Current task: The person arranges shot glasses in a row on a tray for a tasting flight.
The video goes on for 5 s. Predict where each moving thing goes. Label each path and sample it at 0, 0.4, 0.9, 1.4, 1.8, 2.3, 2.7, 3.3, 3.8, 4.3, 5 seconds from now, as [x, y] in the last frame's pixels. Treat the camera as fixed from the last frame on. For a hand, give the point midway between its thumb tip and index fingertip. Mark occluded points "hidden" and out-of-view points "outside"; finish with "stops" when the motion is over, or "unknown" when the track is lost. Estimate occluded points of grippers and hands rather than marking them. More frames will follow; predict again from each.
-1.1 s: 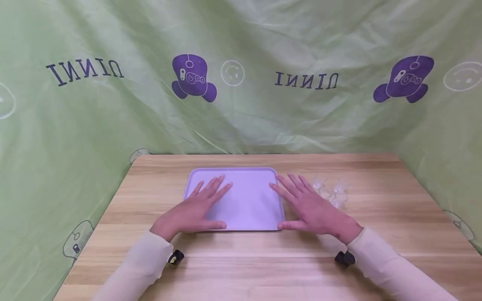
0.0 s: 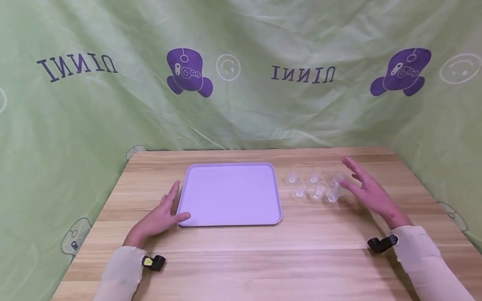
clear shot glass: [337, 180] [337, 180] [337, 179] [337, 180] [342, 177] [342, 161] [323, 160] [288, 170] [258, 173] [232, 174] [208, 177]
right hand: [343, 169] [344, 176] [339, 180] [339, 180] [344, 177] [342, 161] [323, 160] [286, 171] [255, 174] [228, 176] [205, 179]

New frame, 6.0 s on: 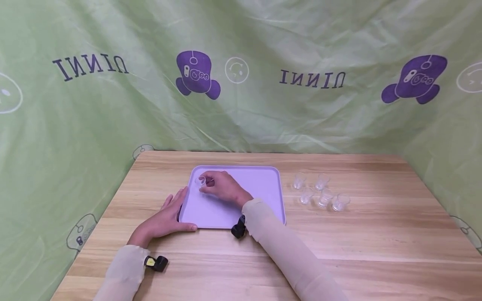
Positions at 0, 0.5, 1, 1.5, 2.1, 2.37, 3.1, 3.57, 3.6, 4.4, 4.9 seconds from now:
right hand: [199, 187] [200, 189] [200, 189] [206, 181] [231, 170] [251, 172] [308, 175] [331, 179] [331, 180] [341, 195] [340, 201]

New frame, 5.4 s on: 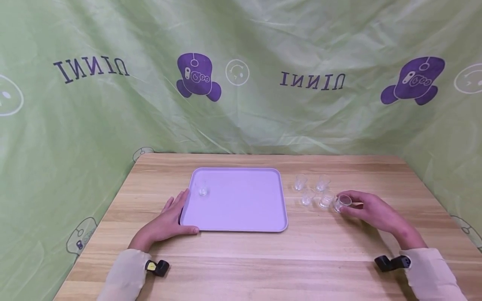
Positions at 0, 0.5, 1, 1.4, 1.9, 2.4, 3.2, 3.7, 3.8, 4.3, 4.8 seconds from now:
clear shot glass: [342, 203] [342, 203] [345, 199] [349, 189] [342, 182] [324, 180] [300, 177] [285, 179] [281, 179] [266, 182] [248, 184]
right hand: [341, 204] [341, 206] [344, 200] [347, 190] [340, 183] [323, 180] [298, 178] [281, 181] [278, 182] [263, 184] [245, 188]

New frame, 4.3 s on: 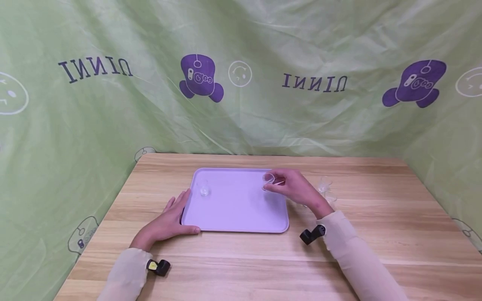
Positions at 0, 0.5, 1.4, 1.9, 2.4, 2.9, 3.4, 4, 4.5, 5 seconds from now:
clear shot glass: [268, 182] [250, 185] [230, 185] [224, 186] [219, 187] [218, 186] stops
right hand: [264, 185] [246, 188] [227, 189] [221, 190] [215, 190] [214, 188] [211, 188] [210, 187] [212, 188] [220, 182]

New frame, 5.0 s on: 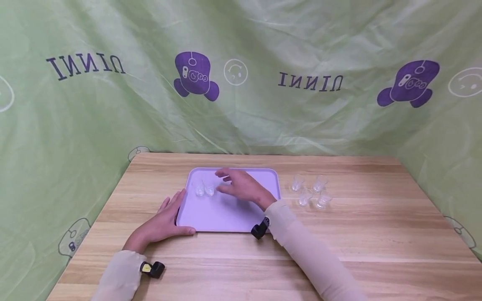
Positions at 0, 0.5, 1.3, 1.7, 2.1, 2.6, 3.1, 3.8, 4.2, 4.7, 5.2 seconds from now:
right hand: [215, 182] [231, 175] [277, 175] [289, 176] [299, 175] [312, 180] [323, 183] [320, 200] stops

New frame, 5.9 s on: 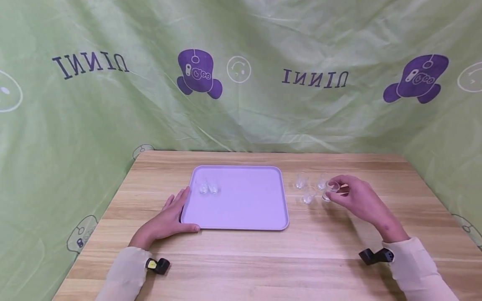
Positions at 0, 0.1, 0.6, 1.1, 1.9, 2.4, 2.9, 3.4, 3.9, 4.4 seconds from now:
clear shot glass: [331, 191] [329, 190] [320, 183] [301, 179] [273, 172] [256, 175] [243, 181] [235, 184] [228, 186] [225, 185]
right hand: [328, 191] [327, 190] [317, 183] [299, 179] [272, 172] [255, 175] [240, 182] [233, 185] [226, 186] [223, 184]

